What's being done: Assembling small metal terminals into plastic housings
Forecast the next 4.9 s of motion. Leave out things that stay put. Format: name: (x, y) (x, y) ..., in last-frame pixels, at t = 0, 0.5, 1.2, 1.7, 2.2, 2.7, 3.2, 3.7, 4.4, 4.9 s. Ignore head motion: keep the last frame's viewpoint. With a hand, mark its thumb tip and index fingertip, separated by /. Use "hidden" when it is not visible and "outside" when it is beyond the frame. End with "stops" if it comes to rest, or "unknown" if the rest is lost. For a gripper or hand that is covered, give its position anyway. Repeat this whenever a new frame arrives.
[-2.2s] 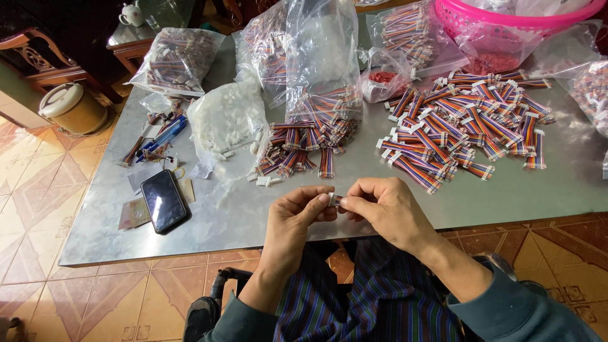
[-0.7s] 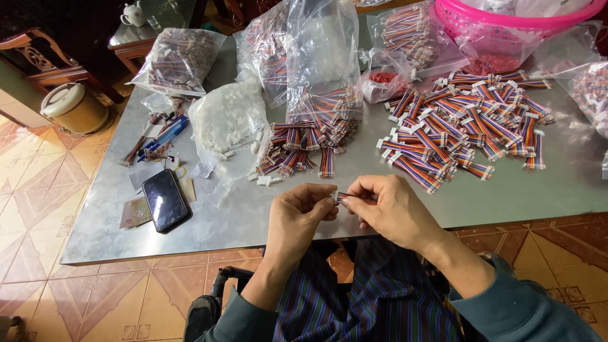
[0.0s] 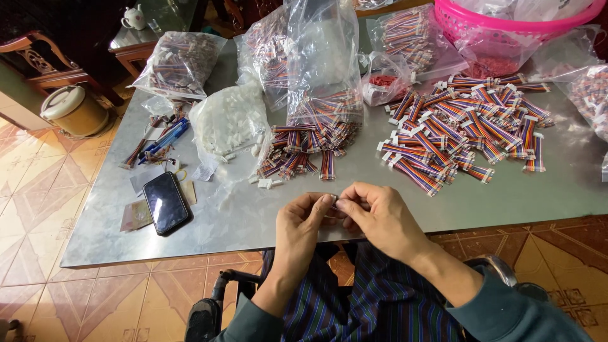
short multicolored ribbon cable: (342, 201) (340, 202) (404, 163) (403, 175) stops
short multicolored ribbon cable: (327, 165) (327, 165) (328, 163) (329, 162) (341, 174) (345, 207) (346, 234) (333, 210) (344, 198) (345, 202)
small white plastic connector housing: (334, 198) (358, 179) (388, 155) stops
small white plastic connector housing: hidden hidden hidden hidden hidden hidden hidden hidden (317, 190) (328, 196)
left hand: (332, 195)/(338, 199) (327, 196)/(332, 209) (334, 178)/(329, 170) (309, 164)/(318, 151) (325, 199)/(320, 182) (344, 227)/(330, 204) (340, 211)/(338, 214) (327, 203)/(327, 213) (315, 192)/(317, 186) (325, 197)/(329, 188)
right hand: (341, 202)/(338, 211) (334, 209)/(335, 213) (395, 165)/(400, 158) (319, 215)/(317, 187) (323, 192)/(327, 199) (338, 204)/(338, 207) (332, 223)/(335, 230) (332, 211)/(327, 218) (343, 198)/(342, 201) (342, 200)/(342, 205)

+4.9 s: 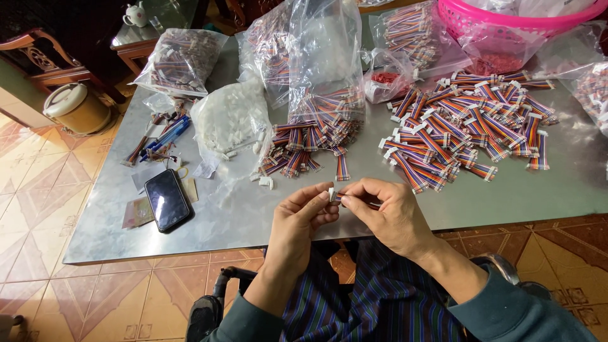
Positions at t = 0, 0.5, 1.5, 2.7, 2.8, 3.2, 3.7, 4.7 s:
small white plastic connector housing: (331, 194) (334, 200) (342, 202) (338, 198) (338, 199) (336, 196) hidden hidden
left hand: (328, 194)/(331, 186) (331, 199)/(333, 191) (336, 208)/(338, 196) (333, 204)/(335, 192) (336, 205)/(337, 193) (329, 193)/(335, 193) (333, 199)/(338, 209) (356, 187)/(354, 176)
right hand: (344, 198)/(345, 202) (343, 202)/(349, 216) (349, 207)/(353, 216) (345, 205)/(345, 211) (344, 206)/(345, 211) (340, 206)/(340, 209) (340, 205)/(340, 213) (387, 171)/(389, 156)

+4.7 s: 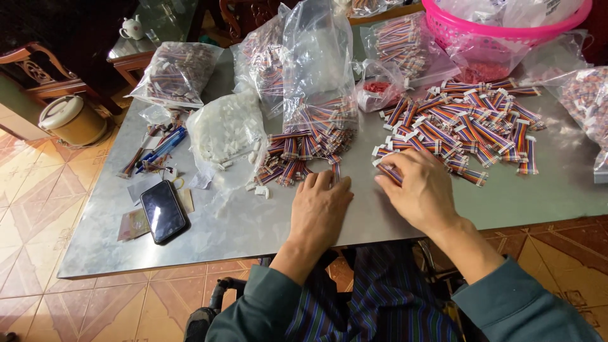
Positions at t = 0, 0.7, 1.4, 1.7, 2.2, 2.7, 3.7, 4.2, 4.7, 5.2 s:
short multicolored ribbon cable: hidden (409, 157) (409, 170) stops
short multicolored ribbon cable: (335, 171) (333, 182) (345, 214) (343, 235) (350, 234) (332, 214) (342, 203) (340, 206) (342, 207) (342, 211)
small white plastic connector housing: hidden hidden hidden hidden hidden hidden (314, 205) (323, 200) (327, 203) (331, 209)
left hand: (351, 193)/(349, 183) (329, 206)/(323, 190) (348, 235)/(334, 214) (335, 211)/(335, 212) (338, 211)/(338, 210) (325, 208)/(327, 217) (323, 212)/(317, 200) (320, 200)/(325, 195) (323, 201)/(330, 194) (326, 205)/(332, 199)
right hand: (381, 177)/(383, 162) (372, 171)/(372, 168) (339, 207)/(338, 212) (329, 221)/(328, 225) (334, 219)/(341, 233) (328, 212)/(324, 219) (340, 204)/(342, 211) (337, 206)/(336, 210) (338, 208)/(338, 211) (338, 214)/(345, 225)

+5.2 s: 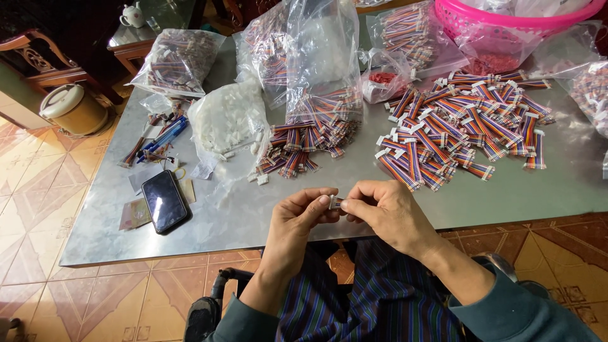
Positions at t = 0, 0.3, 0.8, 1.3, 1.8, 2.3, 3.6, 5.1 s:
short multicolored ribbon cable: (344, 203) (347, 206) (345, 204) (350, 204) (348, 202) (341, 202) (338, 203) (388, 171)
small white plastic connector housing: (333, 201) (336, 204) (334, 202) (338, 202) (336, 201) (332, 200) hidden (375, 170)
left hand: (327, 197)/(334, 191) (335, 209)/(335, 194) (332, 207)/(335, 195) (335, 206)/(339, 194) (333, 205)/(336, 193) (328, 196)/(332, 199) (325, 193)/(333, 206) (311, 178)/(309, 177)
right hand: (340, 206)/(346, 217) (345, 209)/(349, 219) (347, 202)/(345, 212) (343, 211)/(348, 217) (340, 209)/(347, 216) (333, 207)/(332, 211) (333, 206)/(328, 211) (372, 170)/(368, 161)

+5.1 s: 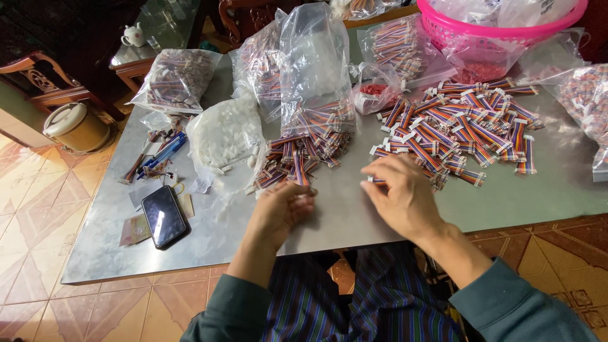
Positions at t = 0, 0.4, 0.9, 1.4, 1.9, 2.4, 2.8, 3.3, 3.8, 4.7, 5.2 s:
short multicolored ribbon cable: (382, 180) (394, 186) stops
short multicolored ribbon cable: (300, 171) (334, 196) (341, 219) (335, 219) (339, 200) (332, 207) (333, 209) (334, 209) (338, 209) (345, 204) (343, 202)
small white plastic connector housing: hidden hidden hidden (261, 197) (261, 197) (284, 202) (305, 206) (321, 205) (324, 207) (335, 202) (333, 201)
left hand: (308, 189)/(306, 187) (339, 217)/(342, 221) (345, 240)/(347, 247) (330, 211)/(330, 214) (268, 206)/(251, 196) (277, 204)/(271, 199) (301, 206)/(309, 205) (316, 204)/(323, 198) (319, 205)/(324, 200) (333, 207)/(333, 196) (330, 205)/(332, 193)
right hand: (366, 179)/(363, 170) (330, 214)/(327, 212) (331, 214)/(334, 220) (331, 222)/(333, 232) (335, 201)/(335, 205) (331, 209)/(332, 216) (332, 209)/(332, 214) (332, 211)/(331, 213) (335, 210)/(335, 214) (349, 204)/(351, 214) (344, 203)/(343, 209)

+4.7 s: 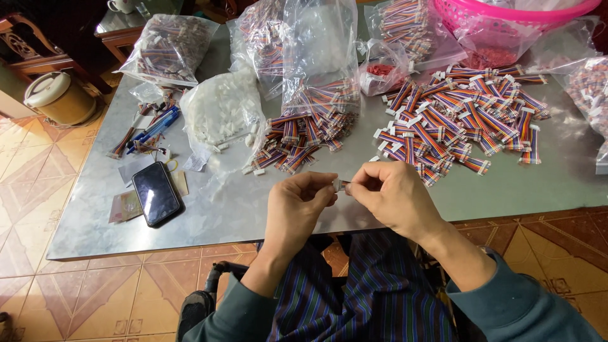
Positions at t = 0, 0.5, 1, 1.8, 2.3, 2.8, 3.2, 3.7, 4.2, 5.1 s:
short multicolored ribbon cable: (348, 186) (345, 184) (345, 187) (347, 186) (339, 187) (339, 189) (338, 189) (379, 167) (382, 168) (388, 171)
short multicolored ribbon cable: hidden hidden hidden hidden hidden hidden hidden hidden (321, 165) (340, 206)
small white plastic connector housing: (337, 184) (336, 183) (334, 184) (330, 183) (332, 185) (344, 176) (354, 170) (365, 163) stops
left hand: (335, 189)/(335, 179) (331, 187)/(334, 175) (330, 188)/(334, 177) (323, 179)/(327, 173) (329, 180)/(334, 185) (326, 180)/(332, 188) (330, 179)/(336, 190) (291, 171)/(289, 157) (320, 190)/(311, 169) (338, 194)/(330, 182)
right hand: (351, 186)/(354, 197) (347, 185)/(345, 192) (343, 191)/(344, 202) (339, 192)/(342, 200) (336, 189)/(333, 198) (332, 196)/(332, 199) (333, 192)/(333, 200) (369, 168)/(371, 168) (342, 177)/(345, 178) (327, 193)/(332, 198)

